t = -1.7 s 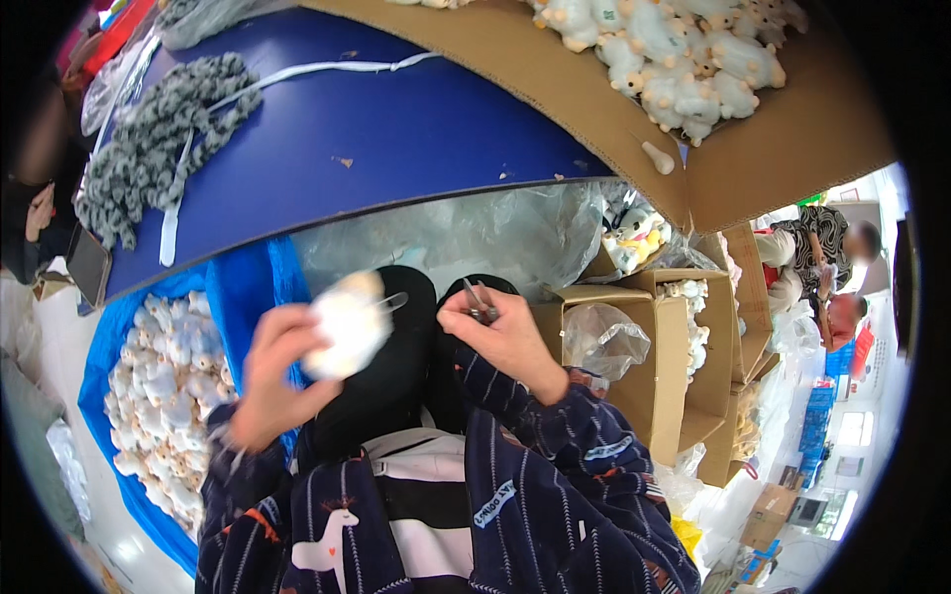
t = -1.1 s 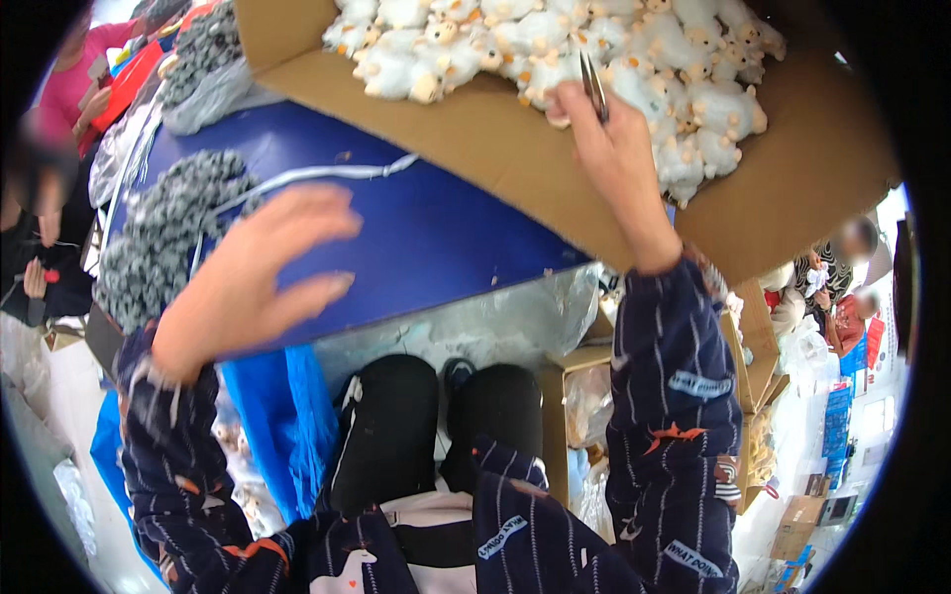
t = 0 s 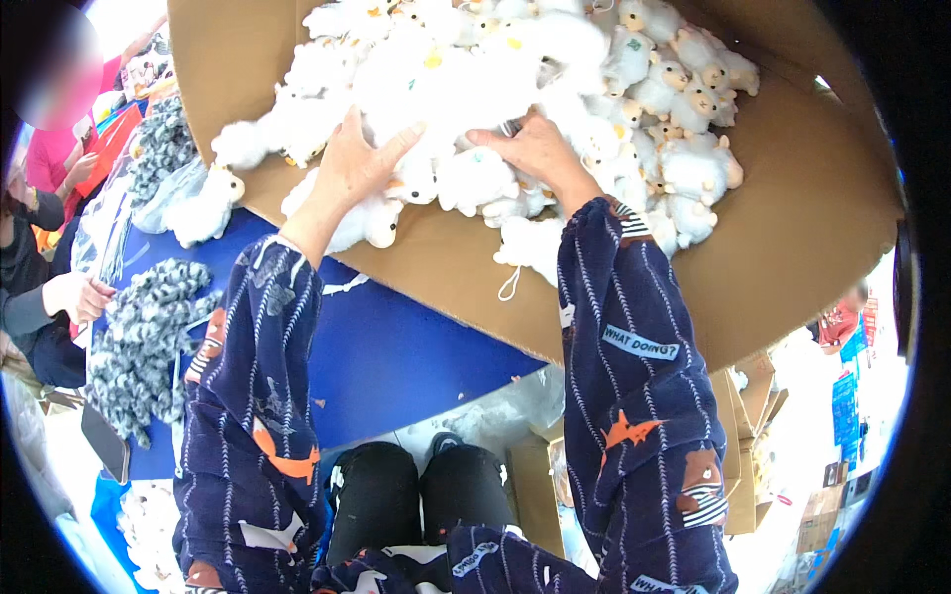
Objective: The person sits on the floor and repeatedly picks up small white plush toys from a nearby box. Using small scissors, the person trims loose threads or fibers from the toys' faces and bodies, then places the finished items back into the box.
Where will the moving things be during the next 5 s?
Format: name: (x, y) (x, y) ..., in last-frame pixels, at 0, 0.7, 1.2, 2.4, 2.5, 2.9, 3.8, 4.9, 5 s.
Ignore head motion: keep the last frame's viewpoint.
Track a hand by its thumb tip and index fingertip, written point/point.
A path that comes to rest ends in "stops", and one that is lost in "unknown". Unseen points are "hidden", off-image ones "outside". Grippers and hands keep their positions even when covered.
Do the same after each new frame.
small metal thread snips: hidden hidden hidden hidden hidden (469, 537) (477, 488) (465, 538) (454, 542)
white plush sheep toy: hidden hidden (430, 351) (399, 498) (405, 511) (427, 496) (421, 517) stops
bunch of white plush sheep toys: (461, 104) (459, 216) (547, 294) stops
left hand: (425, 135)/(368, 113) (465, 288)/(424, 214) (449, 412)/(418, 353) (410, 531)/(398, 489) (397, 543)/(396, 492) (421, 524)/(404, 501) (422, 534)/(394, 499) (428, 543)/(411, 490) (438, 541)/(416, 489)
right hand: (481, 139)/(511, 126) (540, 269)/(541, 237) (454, 409)/(452, 369) (434, 516)/(431, 503) (445, 516)/(440, 505) (449, 526)/(440, 515) (444, 500)/(439, 493) (441, 538)/(433, 511) (440, 543)/(433, 517)

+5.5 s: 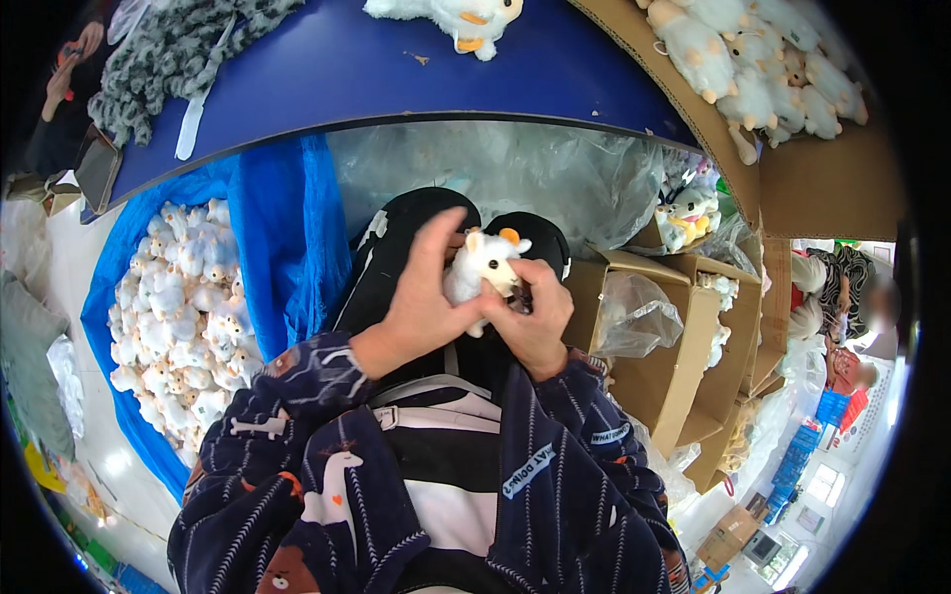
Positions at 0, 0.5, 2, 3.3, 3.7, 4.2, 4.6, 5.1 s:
small metal thread snips: (520, 298) (569, 290) (548, 265) (554, 224) (578, 215) (568, 234) (565, 243) (562, 240)
white plush sheep toy: (483, 273) (483, 251) (487, 247) (492, 216) (517, 218) (498, 256) stops
left hand: (485, 292)/(463, 222) (480, 285)/(458, 203) (471, 278)/(460, 208) (513, 234)/(481, 169) (523, 254)/(505, 179) (476, 240)/(478, 221) (482, 242)/(478, 228) (486, 239)/(483, 228)
right hand: (477, 287)/(505, 265) (528, 272)/(535, 259) (507, 269)/(516, 229) (523, 213)/(526, 210) (547, 207)/(548, 204) (533, 225)/(534, 221) stops

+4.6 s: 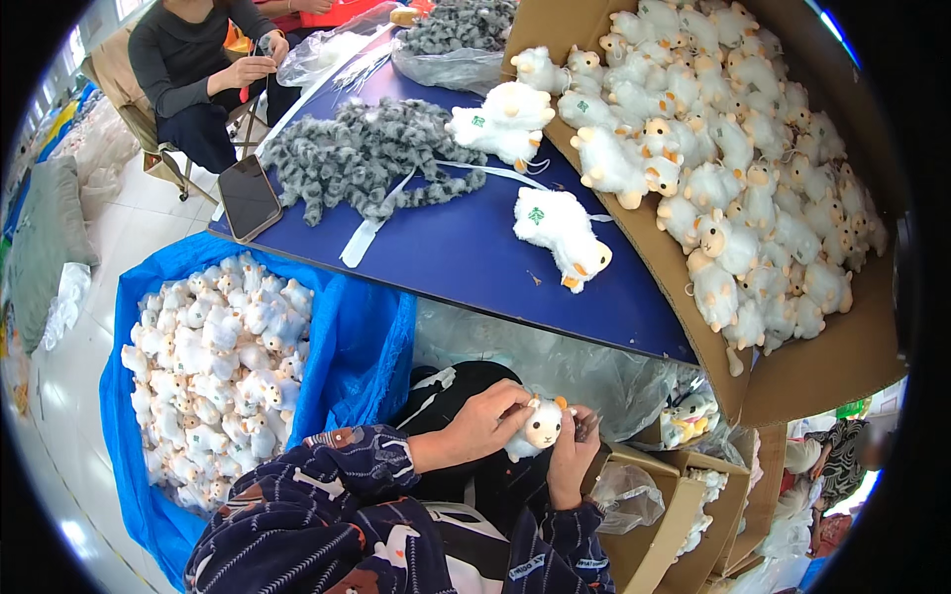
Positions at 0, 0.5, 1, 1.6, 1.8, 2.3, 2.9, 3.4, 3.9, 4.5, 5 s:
small metal thread snips: (585, 426) (584, 424) (587, 425) (586, 427) (581, 428) (588, 427) (550, 442) (549, 427) (545, 466) (550, 462) (554, 444)
left hand: (530, 414)/(530, 403) (534, 412)/(534, 404) (536, 415)/(538, 404) (536, 418)/(537, 408) (534, 414)/(535, 407) (522, 444)/(533, 402) (527, 442)/(536, 399) (529, 432)/(535, 398) (528, 419)/(530, 392) (514, 418)/(518, 375) (523, 426)/(528, 412)
right hand: (567, 414)/(566, 410) (566, 414)/(565, 411) (567, 415)/(568, 412) (568, 417)/(569, 414) (563, 418)/(563, 415) (569, 416)/(569, 412) (528, 442)/(557, 421) (530, 427)/(553, 415) (525, 461)/(547, 438) (529, 455)/(542, 445) (534, 436)/(545, 431)

